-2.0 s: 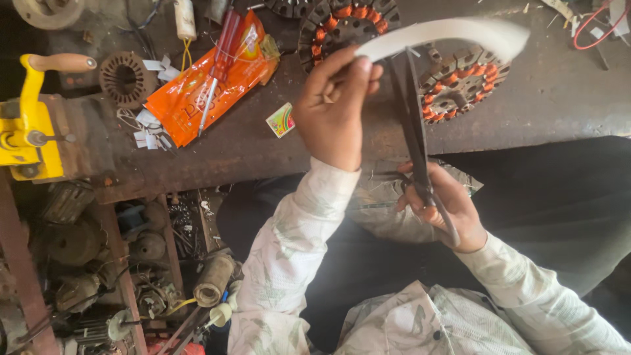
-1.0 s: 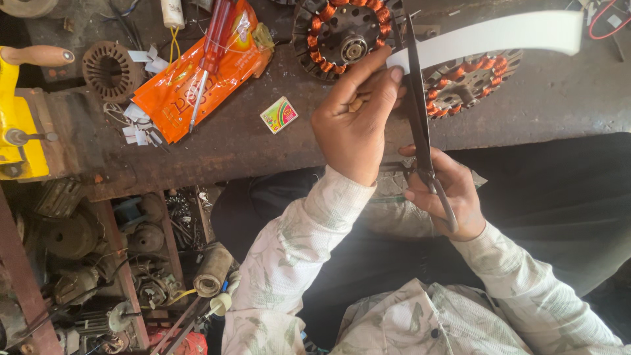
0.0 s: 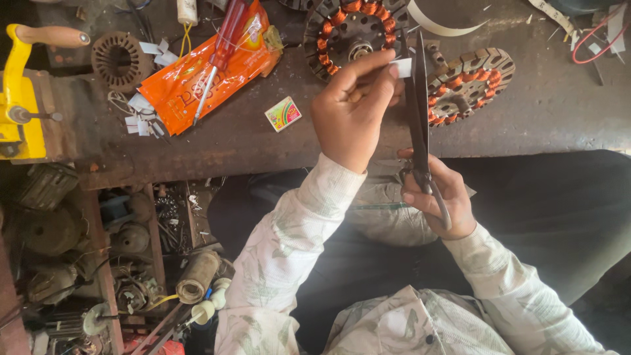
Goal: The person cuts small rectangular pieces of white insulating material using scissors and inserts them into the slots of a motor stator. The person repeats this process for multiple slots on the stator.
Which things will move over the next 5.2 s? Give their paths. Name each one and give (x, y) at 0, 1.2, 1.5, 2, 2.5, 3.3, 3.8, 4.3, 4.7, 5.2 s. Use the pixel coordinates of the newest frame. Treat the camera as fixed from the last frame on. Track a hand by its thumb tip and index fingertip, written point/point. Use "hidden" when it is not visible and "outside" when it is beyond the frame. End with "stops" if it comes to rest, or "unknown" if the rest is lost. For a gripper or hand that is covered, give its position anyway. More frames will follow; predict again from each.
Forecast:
large metal scissors: (420, 150) (418, 154) (418, 151) (425, 149) (492, 132) (518, 52) (534, 42) stops
small white insulating piece: (402, 68) (399, 67) (401, 68) (410, 68) (397, 70) (414, 80) (456, 117) (463, 146) (459, 142) (463, 152)
left hand: (394, 73)/(390, 53) (390, 73)/(387, 57) (393, 76)/(389, 60) (399, 78)/(399, 62) (399, 79)/(397, 60) (405, 85)/(400, 73) (443, 120)/(449, 102) (454, 145)/(461, 135) (451, 144)/(455, 134) (456, 151)/(454, 147)
right hand: (406, 199)/(401, 155) (403, 203)/(399, 158) (402, 200)/(399, 157) (405, 196)/(403, 158) (450, 202)/(459, 146) (526, 88)/(538, 50) (456, 124)/(472, 100) (466, 142)/(475, 141) (471, 144)/(479, 136) (469, 154)/(481, 145)

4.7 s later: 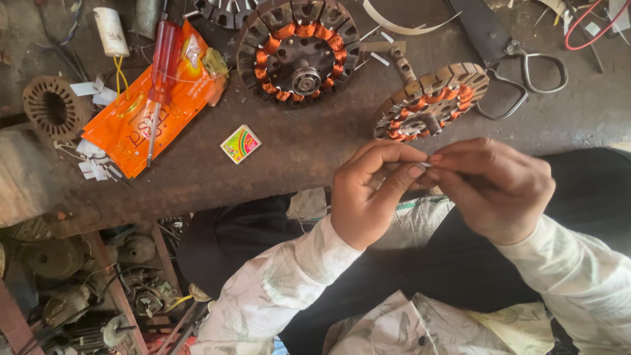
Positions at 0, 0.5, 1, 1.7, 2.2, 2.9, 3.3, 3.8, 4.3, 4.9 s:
small white insulating piece: (425, 166) (429, 178) hidden hidden (427, 170) (393, 139) (423, 121) (417, 119) stops
copper-wound stator with shaft: (430, 104) (430, 104) (430, 104) (430, 104) (430, 104) (436, 97) (435, 90) (428, 92) stops
left hand: (416, 169)/(421, 157) (421, 178)/(419, 173) (434, 189)/(432, 169) (434, 177)/(421, 143) (418, 169)/(422, 163) (385, 143)/(383, 135) (417, 117)/(409, 114) (414, 119)/(404, 111) stops
right hand: (439, 166)/(446, 159) (437, 179)/(448, 170) (467, 188)/(473, 176) (443, 161)/(435, 152) (433, 175)/(445, 172) (491, 105)/(519, 55) (503, 87)/(505, 77) (478, 90)/(483, 80) (466, 101)/(467, 102) (478, 97)/(481, 95)

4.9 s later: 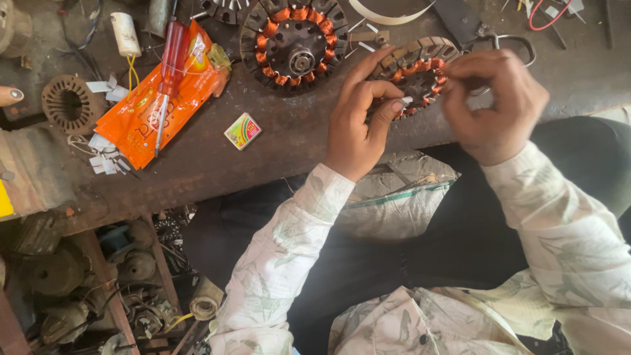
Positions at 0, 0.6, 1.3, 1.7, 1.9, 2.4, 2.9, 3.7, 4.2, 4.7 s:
small white insulating piece: (406, 101) (408, 99) (410, 98) (410, 98) (411, 96) (409, 99) (388, 88) (388, 68) (385, 67) (426, 100)
left hand: (402, 101)/(395, 94) (403, 102)/(398, 94) (404, 99)/(398, 92) (405, 99)/(398, 93) (404, 99)/(398, 92) (406, 100)/(398, 94) (381, 91)/(376, 89) (380, 72)/(376, 68) (375, 73)/(373, 71) (426, 99)/(415, 87)
right hand: (459, 79)/(461, 75) (447, 68)/(455, 68) (451, 79)/(467, 72) (446, 81)/(445, 86) (451, 84)/(458, 73) (465, 58)/(450, 90) (442, 74)/(456, 64) (438, 81)/(448, 77) (428, 87)/(452, 63) (427, 103)/(440, 91)

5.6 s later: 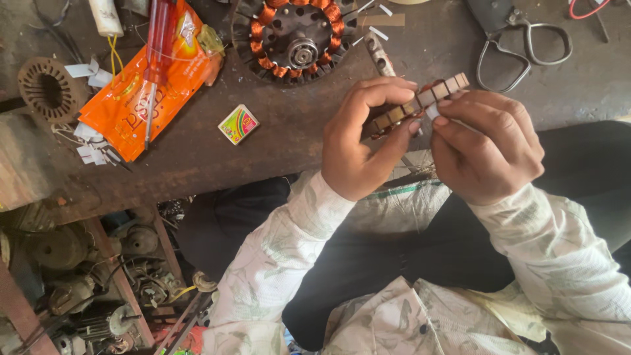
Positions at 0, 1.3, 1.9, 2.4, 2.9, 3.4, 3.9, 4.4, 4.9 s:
copper-wound stator with shaft: (415, 106) (417, 111) (432, 105) (437, 104) (435, 107) (436, 105) (436, 104) (439, 104) (414, 100)
left hand: (410, 122)/(401, 99) (417, 132)/(402, 98) (414, 128)/(430, 117) (417, 128)/(432, 121) (420, 131)/(428, 129) (421, 131)/(427, 127) (421, 128)/(427, 127) (422, 131)/(419, 128) (404, 112)/(408, 74)
right hand: (444, 111)/(444, 121) (453, 114)/(450, 120) (454, 111)/(454, 114) (456, 107)/(460, 111) (457, 111)/(462, 116) (461, 116)/(462, 114) (454, 113)/(458, 112) (451, 109)/(447, 116) (447, 114)/(463, 101)

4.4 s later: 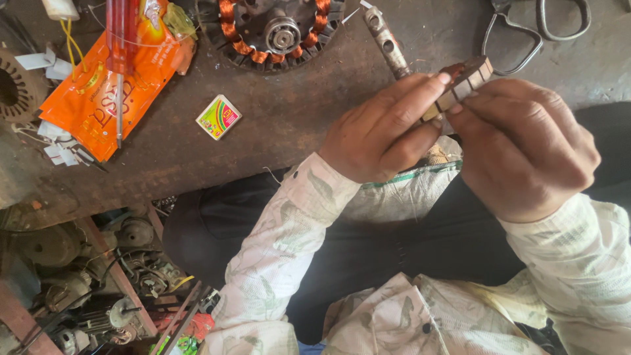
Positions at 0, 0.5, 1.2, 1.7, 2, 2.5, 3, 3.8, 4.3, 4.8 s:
small white insulating piece: (444, 98) (435, 91) (427, 98) (429, 94) (430, 97) hidden hidden hidden hidden hidden
copper-wound stator with shaft: (452, 94) (423, 89) (415, 91) (417, 88) (418, 89) (409, 112) (405, 148) (402, 147) (403, 137) (400, 106)
left hand: (430, 124)/(428, 122) (410, 102)/(417, 60) (422, 117)/(412, 60) (421, 104)/(415, 62) (420, 102)/(414, 69) (412, 137)/(397, 104) (409, 194)/(392, 149) (412, 183)/(409, 149) (416, 172)/(411, 139) (400, 120)/(409, 86)
right hand: (466, 99)/(461, 108) (460, 105)/(481, 91) (435, 103)/(449, 62) (432, 101)/(450, 61) (435, 101)/(452, 65) (414, 131)/(440, 80) (410, 177)/(439, 123) (400, 181)/(432, 129) (405, 167)/(435, 116) (398, 135)/(464, 84)

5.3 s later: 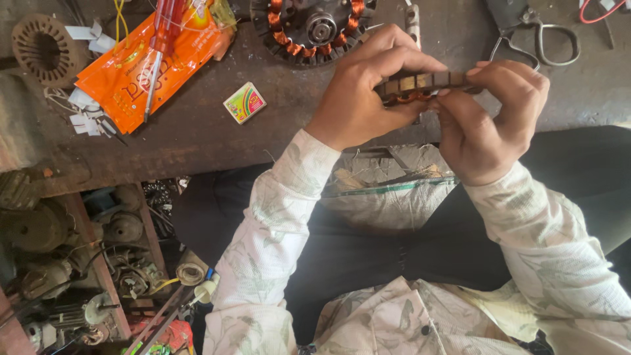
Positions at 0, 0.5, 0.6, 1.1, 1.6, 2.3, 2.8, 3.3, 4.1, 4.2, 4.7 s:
small white insulating piece: hidden (436, 80) (431, 80) (434, 68) (431, 73) (443, 79) (444, 78) (438, 70) (445, 87) (446, 88) (450, 85)
copper-wound stator with shaft: (424, 86) (427, 73) (425, 74) (424, 64) (429, 75) (435, 78) (435, 78) (428, 73) (435, 85) stops
left hand: (427, 104)/(440, 71) (421, 90)/(432, 56) (420, 92)/(432, 55) (421, 79)/(429, 43) (424, 92)/(428, 44) (423, 95)/(436, 53) (422, 96)/(438, 52) (423, 89)/(430, 45) (427, 102)/(439, 63) (426, 103)/(441, 64) (425, 101)/(449, 62)
right hand: (436, 97)/(449, 93) (438, 85)/(450, 76) (438, 86)/(444, 81) (446, 80)/(459, 64) (455, 89)/(493, 57) (454, 86)/(462, 86) (448, 77)/(465, 83) (450, 84)/(466, 76) (439, 93)/(485, 83) (440, 99)/(484, 79) (461, 93)/(487, 81)

